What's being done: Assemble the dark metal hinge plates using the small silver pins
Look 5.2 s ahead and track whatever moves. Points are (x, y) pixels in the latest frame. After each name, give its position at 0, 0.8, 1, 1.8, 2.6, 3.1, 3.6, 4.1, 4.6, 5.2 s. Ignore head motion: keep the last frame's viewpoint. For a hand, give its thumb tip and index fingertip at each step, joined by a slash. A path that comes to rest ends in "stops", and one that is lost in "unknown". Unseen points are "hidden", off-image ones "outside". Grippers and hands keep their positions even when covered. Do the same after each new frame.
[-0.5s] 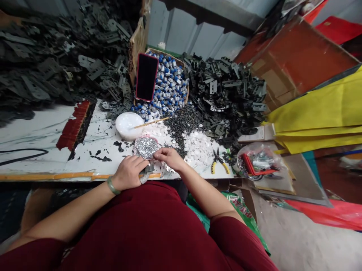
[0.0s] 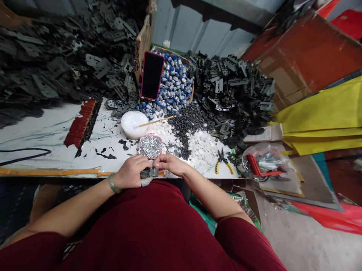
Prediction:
dark hinge plate assembly: (149, 173) (147, 172) (147, 172) (133, 160) hidden hidden hidden hidden hidden hidden
dark metal hinge plate: hidden hidden hidden hidden hidden (101, 106) (126, 151) (149, 157) (146, 160) (147, 161)
left hand: (152, 173)/(150, 170) (148, 175)/(150, 169) (148, 175)/(148, 172) (135, 150)/(135, 154) (104, 106)/(98, 104) (105, 107)/(99, 106) (129, 149)/(128, 143) (155, 153)/(150, 152) (153, 155)/(147, 154) (151, 155)/(146, 154)
right hand: (152, 166)/(155, 167) (150, 174)/(153, 169) (146, 180)/(153, 171) (131, 170)/(133, 155) (146, 146)/(147, 143) (154, 143)/(153, 144) (151, 144)/(152, 146) (154, 145)/(153, 147) (151, 148)/(152, 151) (150, 150)/(147, 150)

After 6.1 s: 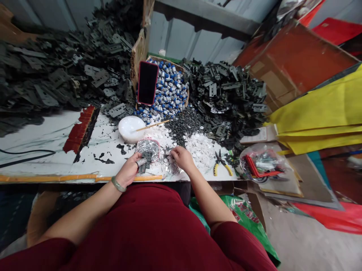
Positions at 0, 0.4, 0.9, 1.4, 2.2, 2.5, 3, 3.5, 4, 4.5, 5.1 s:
dark metal hinge plate: (144, 162) (146, 168) (147, 169) (148, 171) (152, 170) (151, 174) (149, 172) (152, 167) (151, 169) (149, 173) (146, 172)
left hand: (149, 160)/(146, 157) (154, 163)/(150, 159) (152, 168)/(148, 164) (155, 169)/(148, 166) (158, 169)/(152, 165) (155, 173)/(151, 168) (156, 172)/(153, 167) (158, 168)/(156, 162) (156, 167)/(154, 162) (154, 172)/(154, 166) (152, 167)/(152, 161)
right hand: (170, 151)/(169, 153) (161, 159)/(161, 160) (155, 161)/(155, 164) (153, 166)/(153, 167) (159, 159)/(159, 160) (155, 166)/(155, 166) (194, 141)/(192, 141) (163, 155)/(165, 156) (154, 162)/(154, 163) (152, 164)/(153, 160) (182, 105)/(179, 104)

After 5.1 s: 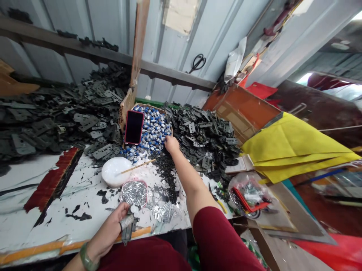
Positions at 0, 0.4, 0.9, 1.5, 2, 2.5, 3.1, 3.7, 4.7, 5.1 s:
dark metal hinge plate: (128, 227) (126, 224) (127, 211) (118, 216) (105, 203) (107, 235) (118, 234) (125, 217) (131, 228) (132, 227)
dark hinge cover plate: hidden hidden hidden hidden hidden hidden (204, 160) (161, 187) (134, 221) (134, 221)
small blue and white part: hidden (164, 147) (131, 204) (125, 210) (111, 196) (117, 223) (127, 226) (133, 208) hidden hidden
left hand: (136, 218)/(135, 209) (134, 211)/(131, 204) (131, 203)/(124, 198) (123, 206)/(121, 203) (109, 195)/(106, 193) (116, 221)/(116, 214) (124, 231)/(128, 211) (132, 208)/(131, 203) (138, 225)/(137, 215) (140, 223)/(138, 215)
right hand: (166, 141)/(163, 140) (165, 148)/(163, 145) (133, 203)/(130, 204) (147, 166)/(146, 165) (152, 153)/(150, 156) (146, 157)/(146, 163) (201, 165)/(204, 165) (164, 181)/(164, 173) (151, 211)/(154, 212) (159, 191)/(158, 191)

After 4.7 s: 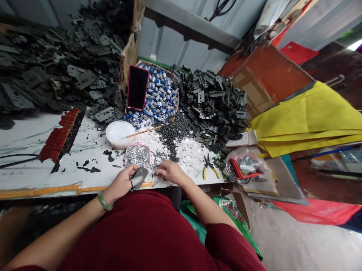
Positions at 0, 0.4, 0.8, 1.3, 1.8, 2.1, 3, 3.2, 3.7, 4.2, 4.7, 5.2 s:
dark metal hinge plate: (137, 181) (138, 179) (139, 174) (135, 174) (139, 176) (135, 172) (133, 176) (143, 177) (140, 182) (137, 182) (138, 185) (129, 162)
dark hinge cover plate: (140, 176) (141, 176) (142, 170) (137, 170) (140, 173) (137, 169) (135, 173) (144, 174) (141, 180) (138, 181) (139, 183) (130, 159)
left hand: (144, 179)/(143, 172) (146, 178)/(144, 172) (146, 169)/(146, 165) (141, 168)/(142, 163) (142, 175)/(142, 168) (141, 167)/(142, 165) (140, 164)/(144, 166) (143, 176)/(145, 174) (137, 177)/(137, 179) (139, 181)/(136, 180) (140, 186)/(139, 183) (129, 159)/(131, 159)
right hand: (155, 170)/(158, 172) (163, 156)/(162, 156) (156, 159)/(155, 159) (147, 164)/(144, 165) (143, 165)/(138, 168) (154, 155)/(153, 154) (145, 167)/(141, 165) (145, 164)/(143, 165) (140, 172)/(144, 175) (140, 174)/(143, 176) (138, 193)/(143, 181) (129, 165)/(134, 174)

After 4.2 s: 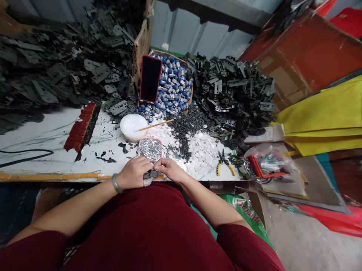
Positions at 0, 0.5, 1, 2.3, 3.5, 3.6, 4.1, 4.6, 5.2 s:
dark metal hinge plate: (150, 175) (151, 178) (143, 156) hidden hidden hidden hidden hidden hidden
dark hinge cover plate: (151, 174) (153, 176) (143, 153) hidden hidden hidden hidden hidden hidden
bunch of dark hinge plates: hidden hidden hidden (115, 99) (100, 144) (101, 145) (97, 147) stops
dark metal hinge plate: hidden hidden hidden hidden hidden hidden (94, 150) (123, 155) (146, 162)
left hand: (152, 174)/(149, 173) (153, 179)/(152, 176) (142, 152)/(144, 152) (121, 109)/(119, 99) (89, 136)/(97, 135) (88, 137)/(95, 134) (92, 144)/(96, 142) (126, 157)/(121, 155) (151, 159)/(146, 157)
right hand: (153, 167)/(156, 170) (151, 186)/(156, 175) (143, 158)/(147, 167) (151, 156)/(149, 152) (152, 148)/(152, 147) (151, 148)/(152, 147) (150, 148)/(151, 149) (153, 146)/(152, 147) (152, 150)/(153, 154)

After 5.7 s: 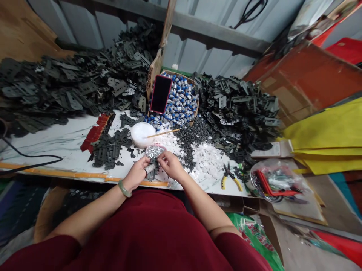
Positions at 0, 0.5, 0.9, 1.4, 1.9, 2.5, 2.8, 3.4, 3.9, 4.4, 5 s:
dark metal hinge plate: (152, 169) (153, 171) (153, 174) (156, 172) (153, 171) (155, 176) (156, 178) (155, 174) (156, 179) (156, 180) (159, 175)
left hand: (156, 168)/(153, 164) (158, 168)/(152, 163) (158, 174)/(151, 169) (162, 170)/(157, 166) (157, 170)/(154, 164) (160, 176)/(155, 170) (162, 178)/(156, 173) (160, 176)/(157, 166) (160, 180)/(155, 172) (160, 181)/(158, 173) (161, 178)/(163, 169)
right hand: (158, 159)/(159, 161) (156, 160)/(157, 163) (154, 166)/(156, 169) (174, 159)/(171, 159) (162, 165)/(161, 167) (159, 170)/(159, 172) (172, 169)/(171, 170) (163, 165)/(162, 167) (157, 169)/(159, 170) (207, 159)/(205, 159) (178, 163)/(177, 163)

